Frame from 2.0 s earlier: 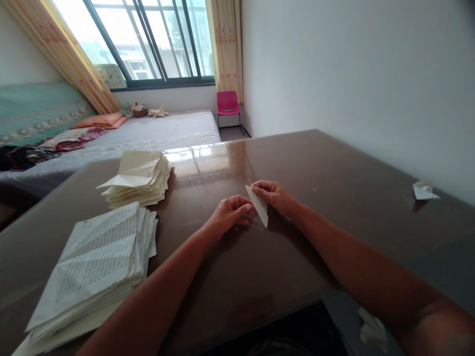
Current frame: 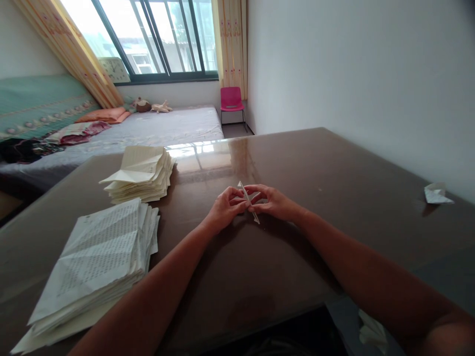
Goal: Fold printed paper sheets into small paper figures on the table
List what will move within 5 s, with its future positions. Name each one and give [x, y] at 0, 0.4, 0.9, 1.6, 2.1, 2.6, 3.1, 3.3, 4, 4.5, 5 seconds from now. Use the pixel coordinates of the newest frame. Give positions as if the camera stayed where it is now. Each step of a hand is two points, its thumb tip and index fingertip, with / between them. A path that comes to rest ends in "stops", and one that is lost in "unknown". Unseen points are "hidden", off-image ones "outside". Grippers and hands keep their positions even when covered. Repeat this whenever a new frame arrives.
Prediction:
small folded white paper: [249, 202] [250, 202] [249, 208] [252, 215] stops
left hand: [252, 203]/[242, 198] [251, 203]/[247, 196] [241, 203]/[241, 198] [240, 213]/[244, 210] [237, 215]/[245, 214] [248, 215]/[245, 220] [251, 219]/[254, 216] [253, 223]/[255, 216] [252, 220]/[255, 214] [248, 240]/[251, 215] [247, 225]/[252, 213]
right hand: [250, 211]/[244, 189] [251, 202]/[247, 190] [256, 200]/[248, 186] [260, 212]/[252, 206] [264, 220]/[255, 213] [266, 219]/[255, 212] [252, 205]/[248, 205] [254, 205]/[249, 204] [278, 226]/[259, 215] [266, 223]/[264, 225] [262, 228]/[251, 211]

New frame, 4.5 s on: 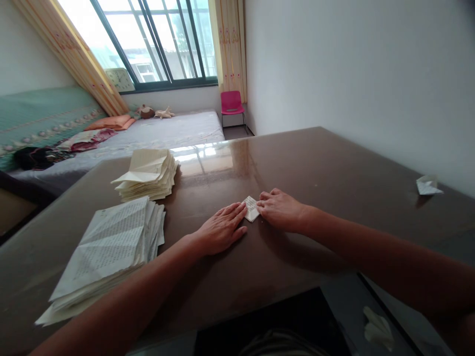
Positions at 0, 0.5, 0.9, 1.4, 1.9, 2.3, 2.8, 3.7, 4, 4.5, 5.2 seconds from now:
small folded white paper: [251, 209] [251, 207] [251, 207] [251, 209] [250, 209] [251, 210] [252, 211] [251, 210] [250, 210] [251, 210] [247, 224]
left hand: [246, 231]/[249, 209] [246, 218]/[250, 207] [244, 213]/[249, 207] [242, 212]/[246, 211] [241, 205]/[243, 202] [240, 206]/[248, 202] [245, 214]/[253, 207] [245, 220]/[251, 210] [240, 219]/[246, 212] [238, 216]/[243, 214] [239, 213]/[242, 204]
right hand: [263, 216]/[262, 218] [259, 220]/[249, 205] [257, 210]/[251, 210] [260, 206]/[253, 208] [256, 200]/[257, 201] [255, 202]/[256, 203] [256, 202]/[257, 203] [266, 216]/[252, 208] [274, 216]/[258, 206] [266, 207]/[260, 206] [251, 214]/[249, 212]

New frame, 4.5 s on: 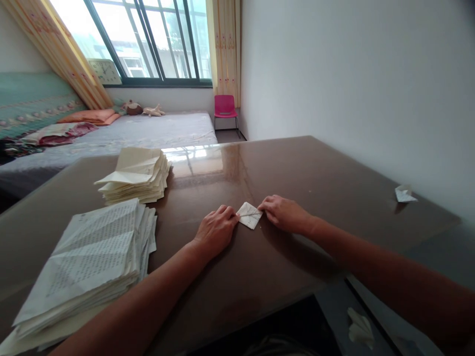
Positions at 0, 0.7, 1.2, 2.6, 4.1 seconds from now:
small folded white paper: [249, 215] [246, 230] [247, 228] [242, 216] [240, 213]
left hand: [237, 222]/[241, 219] [239, 218]/[242, 209] [235, 214]/[237, 208] [236, 224]/[240, 220] [234, 222]/[242, 213]
right hand: [265, 212]/[258, 211] [251, 219]/[248, 217] [248, 208]/[250, 209] [251, 219]/[248, 219] [246, 209]/[249, 210]

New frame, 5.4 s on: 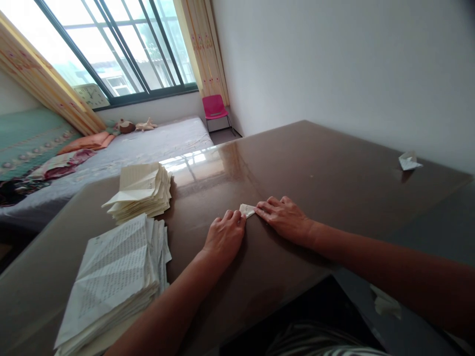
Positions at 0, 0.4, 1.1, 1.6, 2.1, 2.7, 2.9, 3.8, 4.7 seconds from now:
left hand: [241, 227]/[245, 218] [239, 229]/[242, 222] [238, 227]/[243, 224] [229, 214]/[233, 213] [238, 210]/[243, 204] [235, 210]/[236, 207] [234, 210]/[235, 206] [239, 207]/[238, 201] [237, 208]/[238, 205]
right hand: [266, 218]/[255, 211] [260, 217]/[249, 211] [262, 212]/[251, 215] [253, 205]/[250, 204] [251, 202]/[245, 205] [254, 206]/[248, 206] [254, 201]/[249, 202] [255, 207]/[244, 206] [250, 195]/[248, 192]

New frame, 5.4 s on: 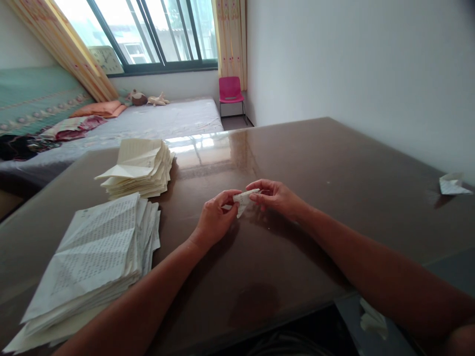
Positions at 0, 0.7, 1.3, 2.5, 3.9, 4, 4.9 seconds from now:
small folded white paper: [245, 201] [241, 204] [246, 201] [246, 198] [253, 213] [253, 213] [246, 206]
left hand: [240, 204]/[241, 194] [241, 198]/[242, 196] [249, 206]/[248, 194] [238, 201]/[237, 201] [238, 218]/[243, 225] [236, 218]/[243, 225] [244, 213]/[243, 205]
right hand: [252, 198]/[248, 193] [255, 203]/[250, 197] [254, 199]/[247, 189] [255, 198]/[249, 190] [263, 213]/[247, 202] [263, 212]/[248, 201] [252, 218]/[245, 190]

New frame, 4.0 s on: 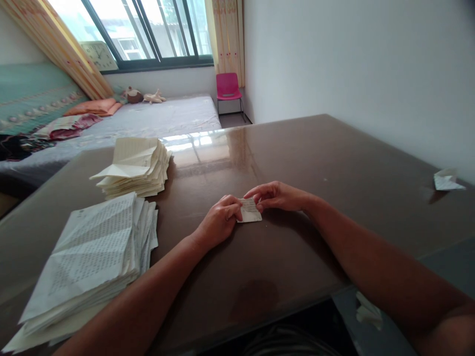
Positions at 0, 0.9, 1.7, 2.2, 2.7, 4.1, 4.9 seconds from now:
small folded white paper: [250, 211] [243, 205] [244, 198] [244, 200] [244, 196] [241, 200] [241, 204]
left hand: [233, 216]/[241, 223] [241, 211]/[240, 203] [245, 207]/[240, 199] [248, 211]/[240, 199] [239, 198]/[231, 193] stops
right hand: [260, 210]/[245, 199] [249, 216]/[242, 188] [248, 204]/[246, 190] [251, 204]/[248, 195] [254, 199]/[250, 186] [252, 201]/[249, 194] [250, 204]/[252, 205]

